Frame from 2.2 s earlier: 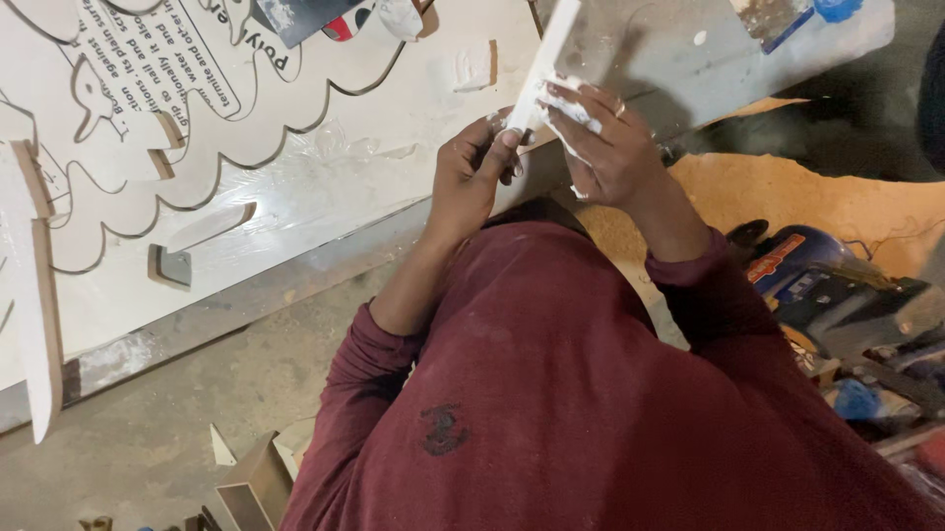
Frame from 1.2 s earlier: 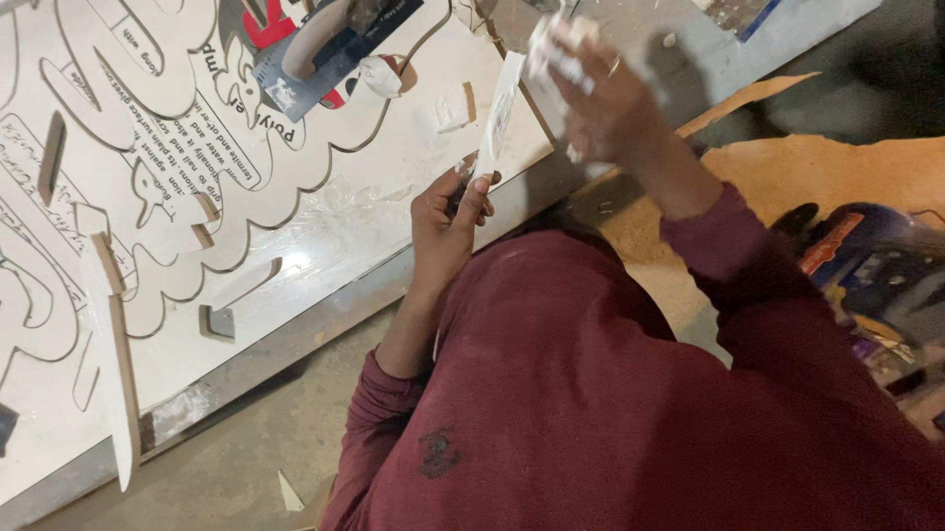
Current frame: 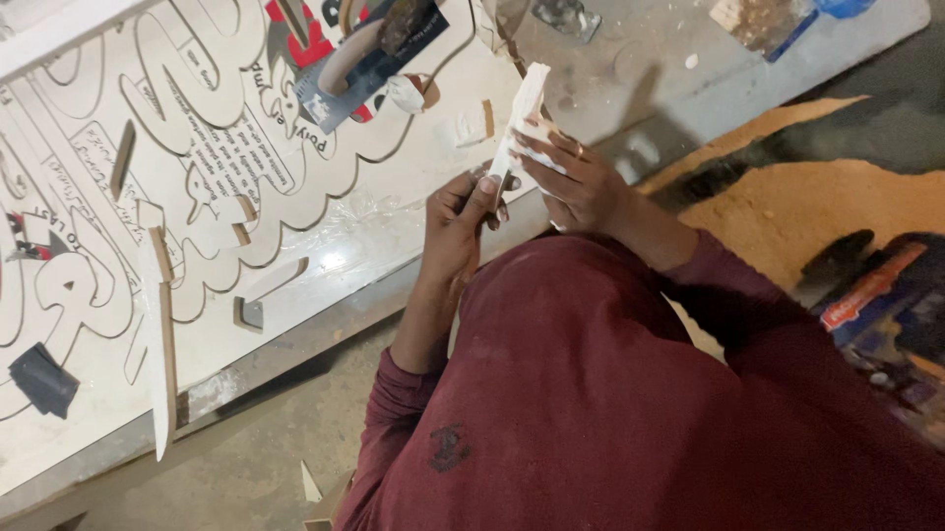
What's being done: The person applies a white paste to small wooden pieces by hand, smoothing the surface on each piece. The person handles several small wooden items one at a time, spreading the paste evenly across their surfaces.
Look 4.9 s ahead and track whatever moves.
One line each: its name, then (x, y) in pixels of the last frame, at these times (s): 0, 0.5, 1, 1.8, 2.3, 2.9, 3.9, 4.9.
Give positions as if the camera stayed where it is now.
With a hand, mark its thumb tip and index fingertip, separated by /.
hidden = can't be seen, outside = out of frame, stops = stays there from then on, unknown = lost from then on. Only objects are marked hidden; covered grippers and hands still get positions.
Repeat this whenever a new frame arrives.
narrow white wooden strip: (517, 128) (522, 108) (519, 79) (535, 125) (533, 116) (552, 91) (584, 58) (571, 106)
left hand: (490, 179)/(507, 171) (487, 159)/(516, 157) (487, 137)/(510, 136) (501, 159)/(528, 161) (498, 154)/(523, 136) (525, 136)/(551, 140) (545, 105)/(570, 119) (534, 146)/(555, 161)
right hand: (551, 180)/(522, 152) (561, 134)/(544, 104) (561, 151)/(534, 132) (586, 108)/(551, 79) (566, 116)/(545, 77) (572, 127)/(563, 86) (591, 169)/(569, 139) (628, 84)/(638, 7)

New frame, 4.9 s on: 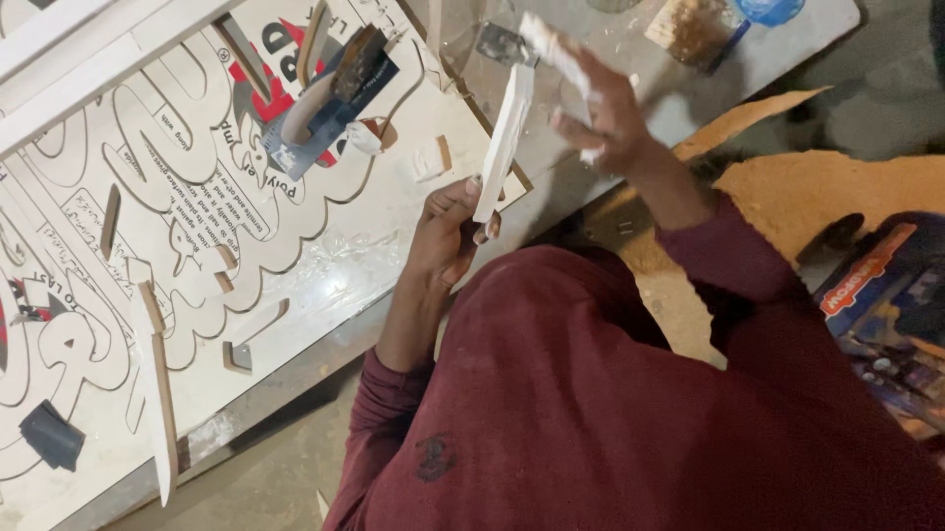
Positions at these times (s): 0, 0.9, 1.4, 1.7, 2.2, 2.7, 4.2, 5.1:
narrow white wooden strip: (503, 143) (498, 135) (495, 147) (484, 142) (510, 155) (503, 146) (521, 97) (534, 96)
left hand: (474, 182)/(496, 194) (475, 180)/(504, 182) (467, 190)/(493, 197) (460, 189)/(486, 195) (483, 191)/(502, 199) (479, 192)/(495, 200) (490, 136)/(509, 139) (500, 135)/(520, 145)
right hand: (557, 116)/(549, 50) (579, 170)/(548, 96) (555, 183)/(535, 89) (548, 171)/(520, 86) (557, 162)/(512, 74) (556, 168)/(535, 61) (531, 226)/(511, 140) (555, 210)/(543, 132)

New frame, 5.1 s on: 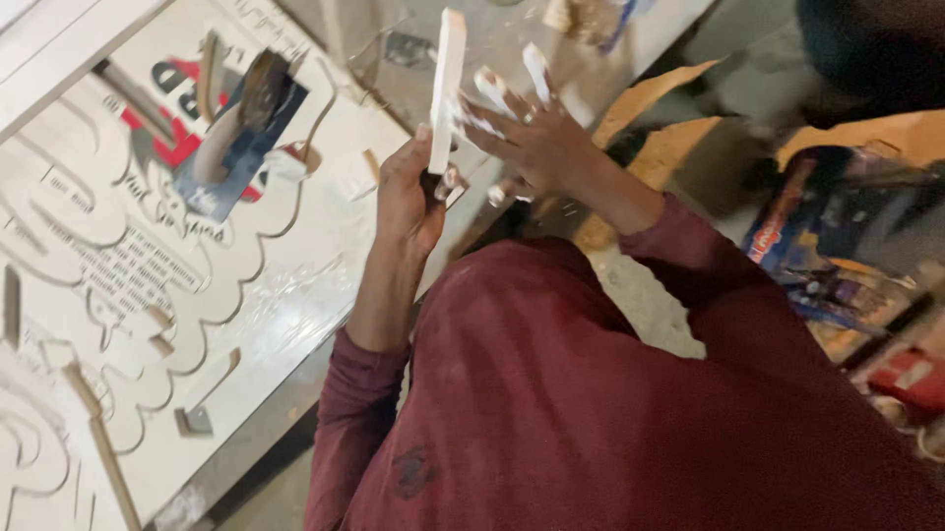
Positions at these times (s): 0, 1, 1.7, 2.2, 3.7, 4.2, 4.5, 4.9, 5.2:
narrow white wooden strip: (447, 90) (424, 164) (394, 179) (385, 179) (462, 125) (461, 114) (431, 98) (440, 101) (428, 107)
left hand: (422, 133)/(444, 140) (402, 201)/(426, 194) (388, 209)/(404, 196) (377, 213)/(397, 197) (446, 164)/(462, 164) (449, 160)/(470, 156) (428, 148)/(447, 139) (436, 157)/(451, 146) (424, 150)/(437, 145)
right hand: (492, 198)/(464, 125) outside outside outside (542, 147)/(529, 112) (510, 156)/(496, 103) (482, 209)/(461, 182) (468, 187)/(449, 152) (538, 134)/(507, 123)

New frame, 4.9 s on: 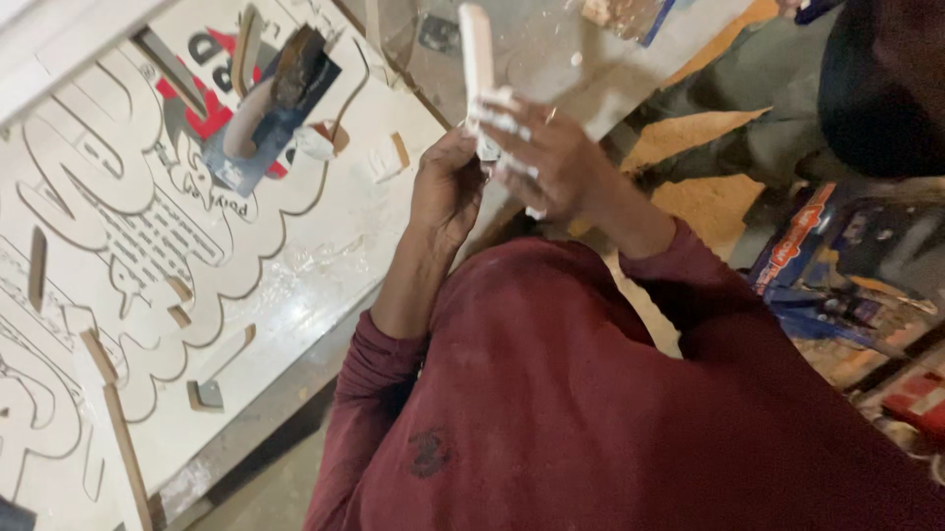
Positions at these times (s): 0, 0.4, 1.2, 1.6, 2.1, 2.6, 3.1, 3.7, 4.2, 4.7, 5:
narrow white wooden strip: (478, 77) (465, 83) (422, 74) (465, 80) (476, 86) (462, 91) (437, 98) (436, 95) (425, 88) (413, 81) (413, 78)
left hand: (469, 135)/(486, 124) (457, 128)/(470, 124) (432, 125)/(436, 109) (462, 138)/(458, 121) (468, 143)/(465, 124) (439, 134)/(451, 118) (442, 139)/(436, 117) (443, 142)/(433, 113) (436, 137)/(423, 109) (429, 124)/(416, 99) (432, 122)/(419, 95)
right hand: (502, 165)/(485, 128) (576, 116)/(545, 103) (495, 185)/(477, 150) (546, 134)/(510, 96) (493, 163)/(487, 109) (481, 182)/(471, 129) (492, 184)/(471, 143) (485, 197)/(460, 122) (479, 214)/(456, 142) (508, 211)/(471, 163) (512, 209)/(478, 162)

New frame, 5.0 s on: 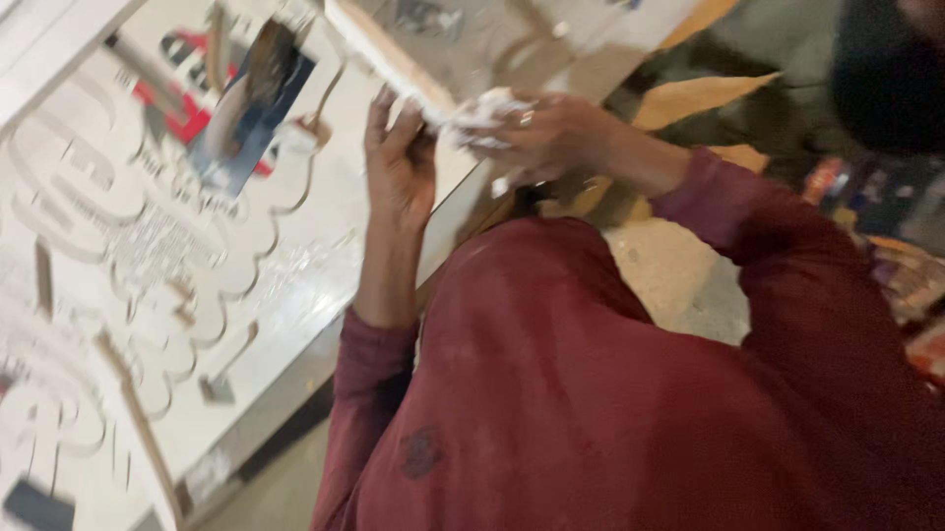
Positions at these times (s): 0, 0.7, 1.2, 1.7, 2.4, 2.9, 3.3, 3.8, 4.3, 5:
narrow white wooden strip: (388, 60) (418, 71) (434, 86) (423, 93) (412, 99) (416, 107) (419, 116) (427, 120) (442, 120) (449, 113)
left hand: (412, 106)/(397, 78) (460, 120)/(409, 74) (375, 110)/(414, 93) (368, 125)/(383, 113) (369, 136)/(377, 119) (370, 147)/(380, 128) (377, 151)/(382, 127) (417, 156)/(402, 130) (420, 163)/(409, 137) (419, 143)/(405, 107)
right hand: (503, 193)/(465, 145) (486, 128)/(491, 87) (514, 100)/(515, 82) (491, 91)/(492, 48) (456, 158)/(453, 82) (477, 159)/(484, 67) (488, 159)/(483, 74) (473, 187)/(449, 109) (512, 122)/(501, 46) (504, 126)/(515, 96)

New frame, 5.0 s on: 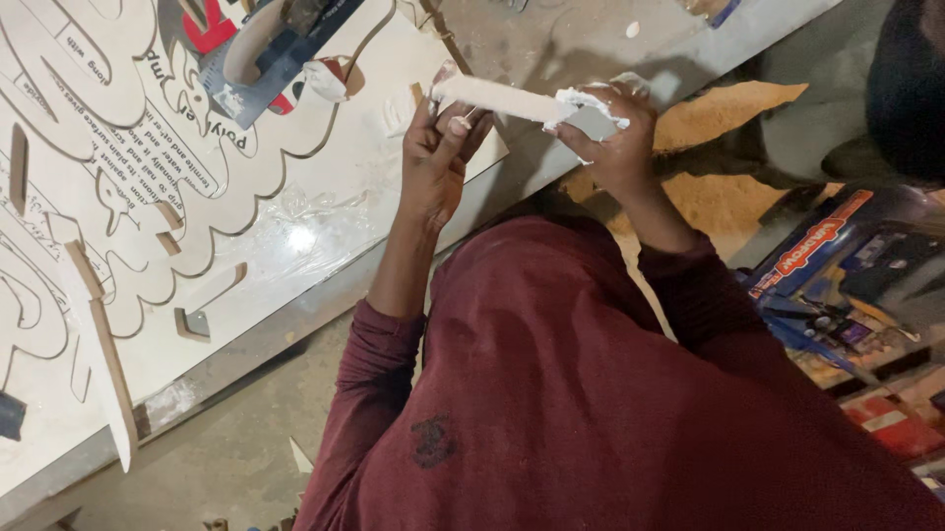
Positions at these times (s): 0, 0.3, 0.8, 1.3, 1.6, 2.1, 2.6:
narrow white wooden strip: (499, 97) (555, 70) (592, 25) (590, 27) (581, 6) stops
left hand: (460, 122)/(452, 77) (498, 89)/(491, 45) outside/(576, 11) (480, 47)/(500, 32) (383, 159)/(385, 125) (335, 201)/(318, 174) (288, 234)/(282, 206)
right hand: (550, 123)/(571, 93) (587, 118)/(613, 96) (604, 78)/(626, 62) (602, 88)/(628, 61) (679, 18)/(669, 15) (620, 3)/(604, 3) (554, 35)/(560, 27)

